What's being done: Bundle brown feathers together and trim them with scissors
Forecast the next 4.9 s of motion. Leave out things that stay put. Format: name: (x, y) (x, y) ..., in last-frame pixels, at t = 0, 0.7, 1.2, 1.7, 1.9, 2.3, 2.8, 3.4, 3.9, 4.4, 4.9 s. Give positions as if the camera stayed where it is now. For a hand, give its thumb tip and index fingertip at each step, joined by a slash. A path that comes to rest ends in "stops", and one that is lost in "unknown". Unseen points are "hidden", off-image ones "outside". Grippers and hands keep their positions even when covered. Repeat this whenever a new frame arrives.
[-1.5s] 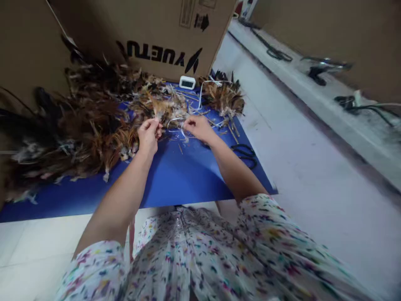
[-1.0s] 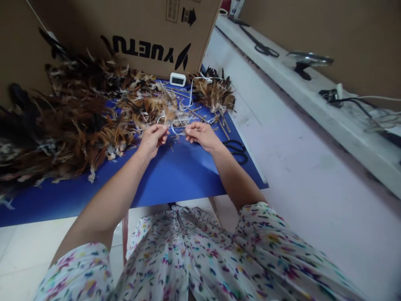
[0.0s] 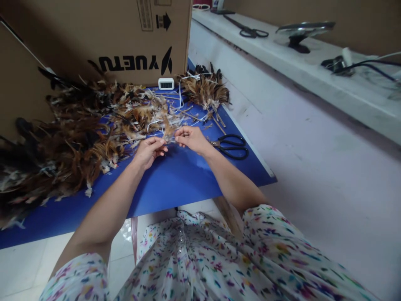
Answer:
right hand: (176, 139)/(176, 137) (176, 140)/(176, 138) (178, 140)/(176, 140) (177, 139)/(176, 138) (177, 135)/(176, 134) (175, 136)/(174, 132) (167, 139)/(170, 142) stops

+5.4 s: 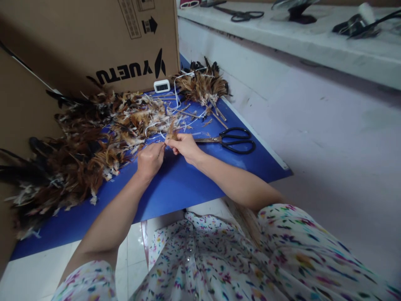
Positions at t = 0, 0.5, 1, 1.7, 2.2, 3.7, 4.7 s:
small bunch of brown feathers: (171, 133) (170, 134) (171, 134) (171, 133) (142, 124) (138, 125) (124, 124)
left hand: (166, 148)/(166, 147) (167, 144)/(168, 146) (170, 144)/(169, 148) (168, 144)/(169, 147) (148, 132)/(148, 137) (142, 133)/(144, 138) (126, 129)/(131, 136)
right hand: (165, 141)/(170, 144) (162, 143)/(168, 143) (161, 139)/(169, 143) (161, 140)/(170, 144) (175, 132)/(175, 133) (179, 134)/(181, 134) (152, 152)/(152, 140)

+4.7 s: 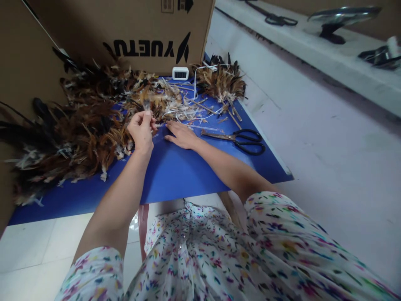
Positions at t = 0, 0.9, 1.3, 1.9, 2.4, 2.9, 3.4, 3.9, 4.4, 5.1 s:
small bunch of brown feathers: (147, 102) (132, 107) (136, 109) (154, 116) (166, 124) (166, 125) (166, 123) (169, 121) (177, 128) (177, 130)
left hand: (149, 108)/(151, 116) (133, 116)/(133, 121) (136, 118)/(138, 122) (151, 121)/(150, 126) (166, 130)/(164, 133) (166, 131)/(166, 135) (166, 131)/(163, 133) (170, 131)/(168, 135) (177, 138)/(172, 141) (178, 139)/(173, 144)
right hand: (165, 138)/(165, 126) (161, 130)/(158, 131) (155, 127)/(155, 130) (171, 122)/(172, 122) (171, 125)/(173, 121) (171, 125)/(172, 121) (164, 129)/(168, 132) (167, 127)/(173, 130) (174, 132)/(178, 134) (172, 133)/(178, 135)

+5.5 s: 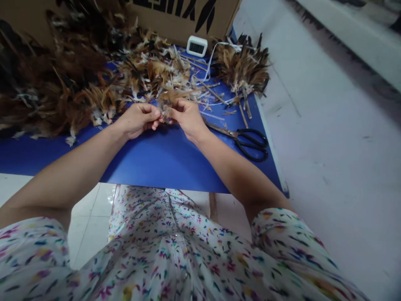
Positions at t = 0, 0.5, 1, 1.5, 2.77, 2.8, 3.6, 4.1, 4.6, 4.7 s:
small bunch of brown feathers: (167, 102) (157, 81) (152, 80) (151, 86) (164, 109) (164, 109) (162, 109) (163, 109) (141, 71) (143, 73)
left hand: (165, 112)/(160, 117) (155, 96)/(151, 102) (151, 98)/(147, 104) (151, 103)/(149, 108) (158, 115)/(154, 123) (158, 115)/(154, 123) (158, 115)/(154, 124) (158, 117)/(156, 123) (142, 90)/(139, 97) (143, 91)/(140, 99)
right hand: (159, 105)/(168, 112) (162, 106)/(166, 107) (170, 121)/(169, 124) (167, 111)/(171, 104) (158, 110)/(159, 108) (158, 110)/(159, 108) (157, 107)/(160, 112) (156, 105)/(161, 111) (159, 120)/(160, 119) (160, 124)/(161, 123)

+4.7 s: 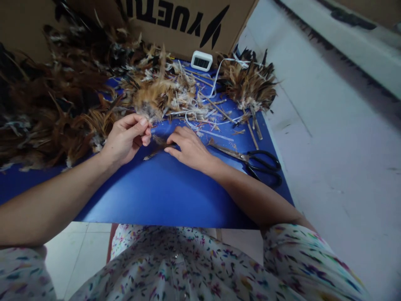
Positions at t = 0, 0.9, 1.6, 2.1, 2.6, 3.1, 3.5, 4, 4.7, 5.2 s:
small bunch of brown feathers: (150, 101) (162, 121) (162, 120) (161, 118) (161, 122) (163, 123) (166, 126) (166, 126) (170, 124) (171, 126)
slim dark brown feather: (155, 150) (166, 146) (166, 146) (168, 162) stops
left hand: (150, 119)/(146, 127) (162, 134)/(156, 136) (160, 134)/(158, 137) (159, 131)/(155, 136) (158, 131)/(155, 135) (159, 134)/(156, 137) (163, 137)/(158, 140) (164, 138)/(159, 142) (164, 137)/(160, 140) (166, 139)/(162, 143)
right hand: (166, 148)/(167, 147) (172, 130)/(179, 134) (172, 130)/(179, 134) (171, 133)/(178, 137) (170, 135)/(177, 138) (164, 147)/(167, 135) (162, 147)/(163, 140) (163, 147)/(163, 145) (169, 135)/(176, 130) (168, 133)/(173, 129)

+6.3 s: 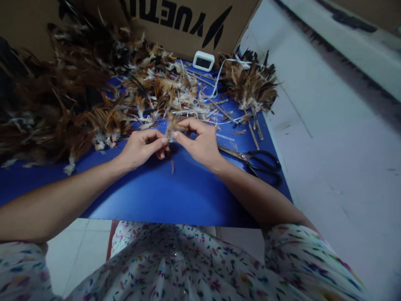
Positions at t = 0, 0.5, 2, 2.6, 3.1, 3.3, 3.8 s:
small bunch of brown feathers: (175, 128) (175, 129) (160, 112) (160, 112) (159, 112) (159, 116) (161, 121)
slim dark brown feather: (172, 161) (172, 161) (170, 153) (170, 151) (172, 141) (177, 132) (197, 133)
left hand: (170, 140)/(168, 147) (171, 141)/(168, 149) (161, 127)/(156, 132) (160, 127)/(155, 131) (158, 129)/(155, 133) (158, 130)/(158, 135) (159, 137)/(160, 142)
right hand: (174, 133)/(174, 131) (172, 134)/(172, 135) (171, 154)/(171, 157) (166, 154)/(169, 151) (173, 141)/(175, 143) (178, 131)/(178, 129) (186, 123)/(181, 118)

